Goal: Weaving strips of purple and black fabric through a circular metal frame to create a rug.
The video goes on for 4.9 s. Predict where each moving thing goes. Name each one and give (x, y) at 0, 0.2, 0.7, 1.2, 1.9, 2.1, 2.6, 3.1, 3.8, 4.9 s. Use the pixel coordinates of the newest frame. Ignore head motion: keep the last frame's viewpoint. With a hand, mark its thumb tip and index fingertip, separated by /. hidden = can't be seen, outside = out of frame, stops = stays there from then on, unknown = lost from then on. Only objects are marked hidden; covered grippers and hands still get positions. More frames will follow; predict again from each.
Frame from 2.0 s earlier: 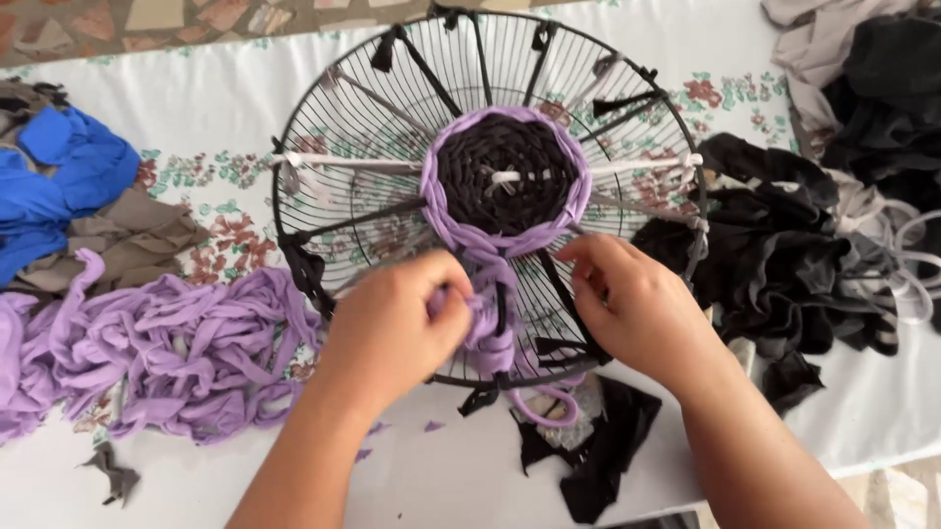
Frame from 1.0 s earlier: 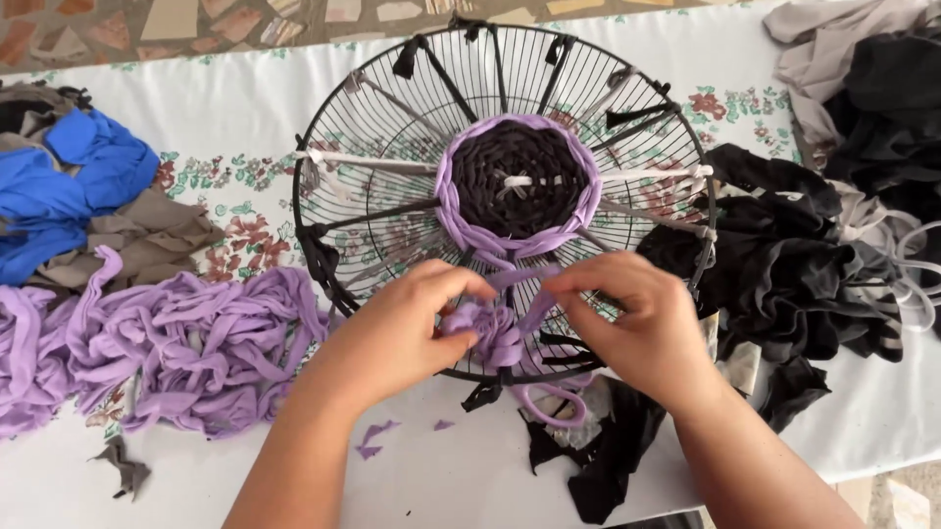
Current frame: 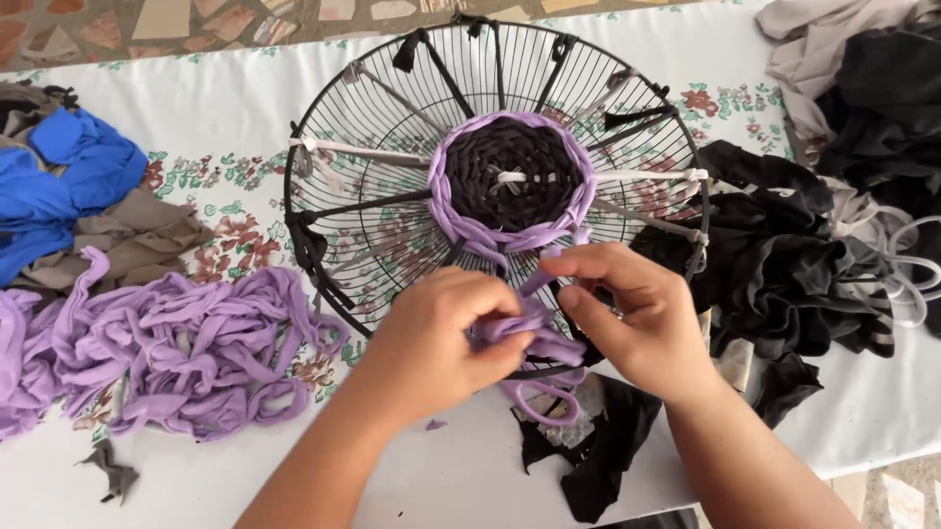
bunched purple fabric strip: (529, 323) (559, 304) (543, 299) (552, 296) (550, 290) (542, 301) (498, 333) (508, 344) (506, 359) (507, 354)
left hand: (527, 338)/(510, 321) (527, 325)/(533, 300) (481, 346)/(477, 337) (487, 334)/(474, 316) (494, 293)/(493, 262) (543, 362)/(530, 226) (452, 344)/(474, 331) (480, 361)/(485, 322) (465, 357)/(471, 351) (490, 420)/(484, 345)
right hand: (560, 301)/(549, 266) (539, 355)/(528, 277) (555, 302)/(544, 265) (551, 296)/(546, 259) (556, 292)/(545, 255) (551, 309)/(536, 263) (535, 401)/(525, 347) (560, 355)/(557, 340) (619, 301)/(591, 308) (613, 272)/(611, 254)

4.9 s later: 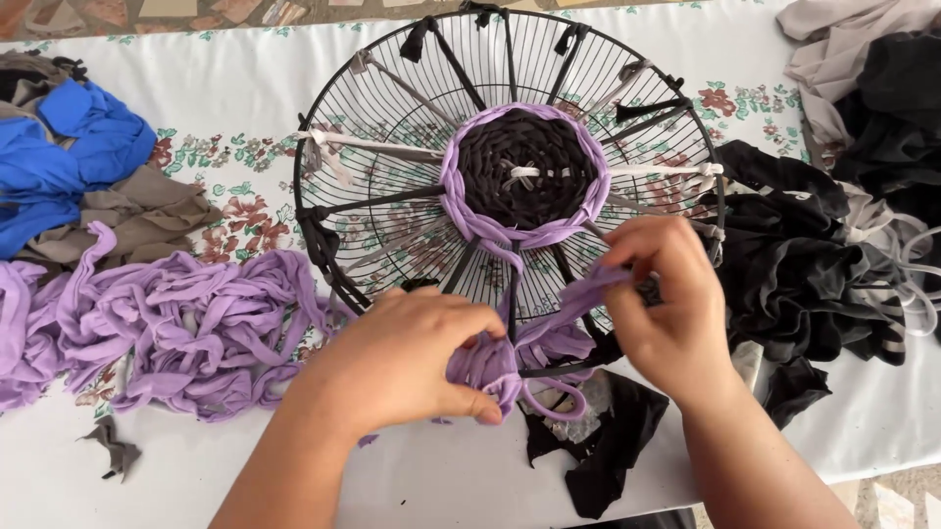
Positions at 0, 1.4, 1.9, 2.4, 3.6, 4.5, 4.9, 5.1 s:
bunched purple fabric strip: (515, 350) (694, 232) (589, 317) (610, 286) (507, 341) (559, 317) (679, 309) (567, 320)
left hand: (496, 416)/(492, 340) (447, 285)/(450, 255) (521, 359)/(521, 243) (464, 295)/(453, 251) (494, 330)/(483, 319) (555, 336)/(536, 312) (482, 251)/(487, 248) (469, 241)/(457, 221)
right hand: (624, 269)/(623, 252) (719, 220)/(724, 210) (615, 322)/(632, 283) (615, 290)/(643, 255) (532, 338)/(541, 319) (570, 314)/(566, 296) (650, 256)/(641, 269) (541, 332)/(542, 283)

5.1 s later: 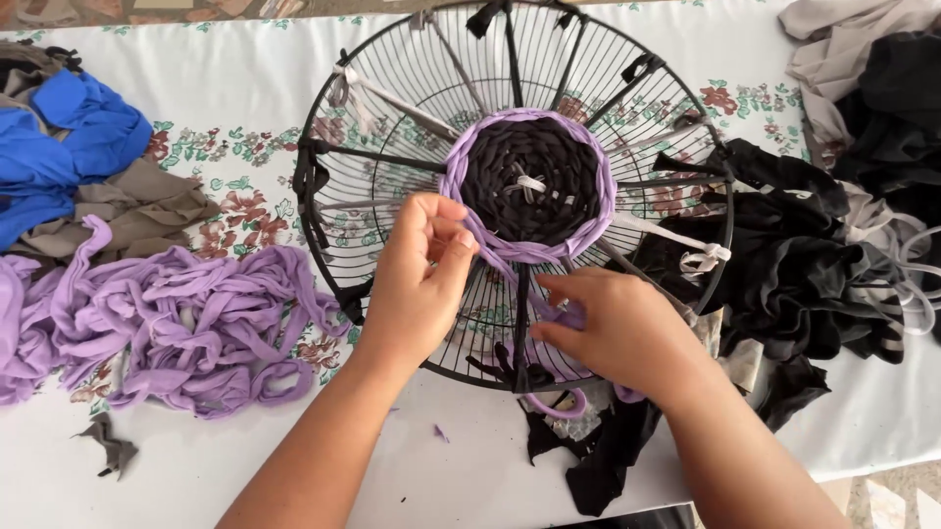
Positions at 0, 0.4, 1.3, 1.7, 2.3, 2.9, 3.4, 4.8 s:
bunched purple fabric strip: (568, 316) (654, 272) (509, 332) (528, 311) (596, 258) (650, 280) (545, 315) (595, 311)
left hand: (470, 236)/(458, 214) (469, 265)/(460, 229) (457, 286)/(414, 316) (504, 321)/(498, 297) (457, 282)/(465, 272) (456, 251)/(450, 200) (471, 181)/(441, 204) (524, 313)/(514, 297)
right hand: (541, 328)/(542, 279) (675, 217)/(671, 220) (518, 327)/(498, 318) (593, 307)/(574, 297) (611, 251)/(611, 221) (676, 248)/(653, 253) (550, 333)/(540, 295) (581, 293)/(567, 265)

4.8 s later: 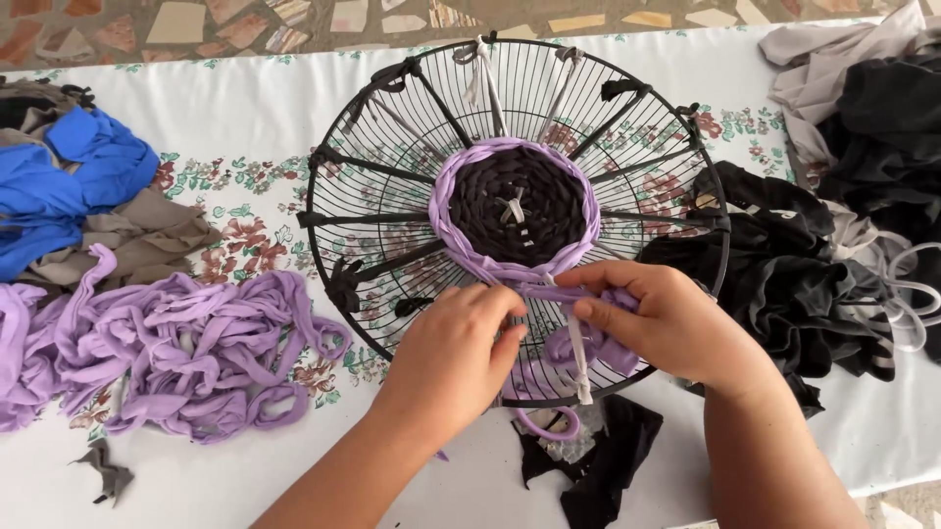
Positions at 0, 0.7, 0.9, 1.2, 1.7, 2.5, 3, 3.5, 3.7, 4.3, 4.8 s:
round wire frame with woven rug: (516, 216) (515, 211) (516, 213) (520, 210) (525, 209) (532, 215) (481, 222) (488, 218) (487, 222) (486, 219) (478, 221)
bunched purple fabric strip: (591, 331) (568, 324) (560, 327) (537, 346) (601, 291) (529, 352) (502, 367) (554, 289) (636, 271) (598, 267) (535, 308)
left hand: (520, 333)/(511, 317) (526, 337)/(526, 283) (509, 321)/(522, 281) (502, 346)/(529, 328) (502, 335)/(485, 288) (508, 363)/(505, 330) (490, 345)/(490, 338) (495, 334)/(497, 297) (500, 340)/(503, 284) (482, 343)/(474, 332) (527, 340)/(494, 349)
right hand: (577, 312)/(562, 285) (583, 320)/(583, 290) (563, 350)/(563, 299) (536, 366)/(554, 339) (598, 276)/(602, 270) (598, 300)/(586, 284) (528, 367)/(494, 309) (582, 287)/(573, 270) (665, 243)/(649, 225) (579, 262)/(578, 245) (564, 314)/(548, 290)

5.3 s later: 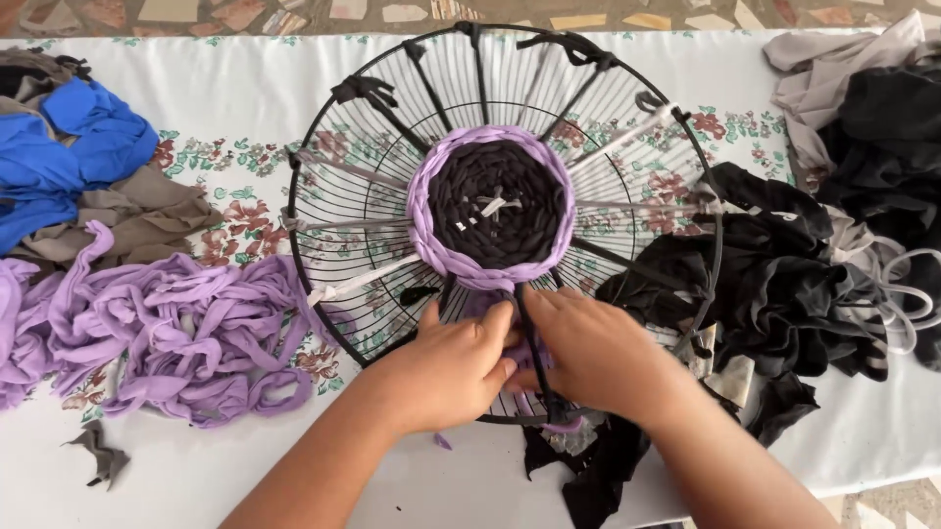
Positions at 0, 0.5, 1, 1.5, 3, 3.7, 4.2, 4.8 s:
round wire frame with woven rug: (498, 215) (511, 214) (516, 214) (524, 208) (531, 217) (540, 214) (534, 219) (499, 217)
bunched purple fabric strip: (518, 341) (566, 302) (526, 313) (545, 346) (538, 335) (605, 290) (540, 327) (528, 331)
left hand: (507, 362)/(502, 323) (498, 294)/(493, 272) (460, 315)/(481, 280) (527, 371)/(532, 336) (541, 368)/(520, 363) (493, 344)/(511, 296) (441, 331)/(438, 316) (507, 344)/(488, 294)
right hand: (516, 366)/(521, 298) (582, 298)/(579, 271) (556, 339)/(546, 328) (550, 366)/(537, 283) (561, 362)/(547, 336) (619, 298)/(593, 283) (533, 336)/(546, 324) (533, 320)/(527, 298)

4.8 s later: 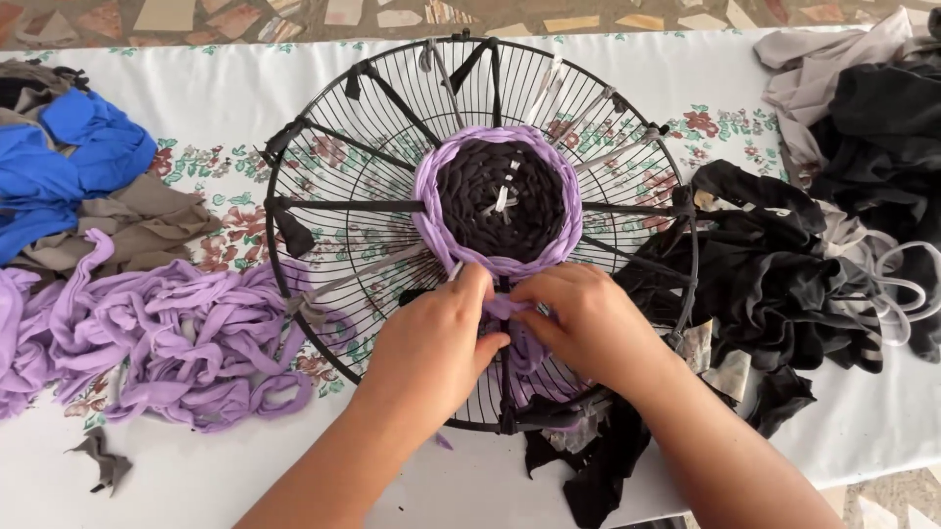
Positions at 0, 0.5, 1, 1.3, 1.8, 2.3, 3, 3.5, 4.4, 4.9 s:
bunched purple fabric strip: (522, 331) (525, 325) (548, 365) (565, 322) (564, 361) (663, 281) (677, 253) (512, 325) (533, 346) (624, 262)
left hand: (501, 344)/(480, 294) (510, 339)/(479, 309) (526, 361)/(530, 313) (492, 354)/(508, 296) (478, 329)/(478, 299) (469, 330)/(470, 295) (448, 343)/(444, 252) (523, 363)/(485, 315) (503, 360)/(537, 297) (486, 325)/(497, 291)
right hand: (526, 319)/(519, 297) (564, 283)/(539, 255) (550, 372)/(519, 322) (581, 298)/(599, 293) (554, 378)/(534, 334) (673, 244)/(674, 224) (719, 207)/(703, 230) (529, 346)/(522, 330) (535, 367)/(538, 274) (620, 273)/(616, 253)

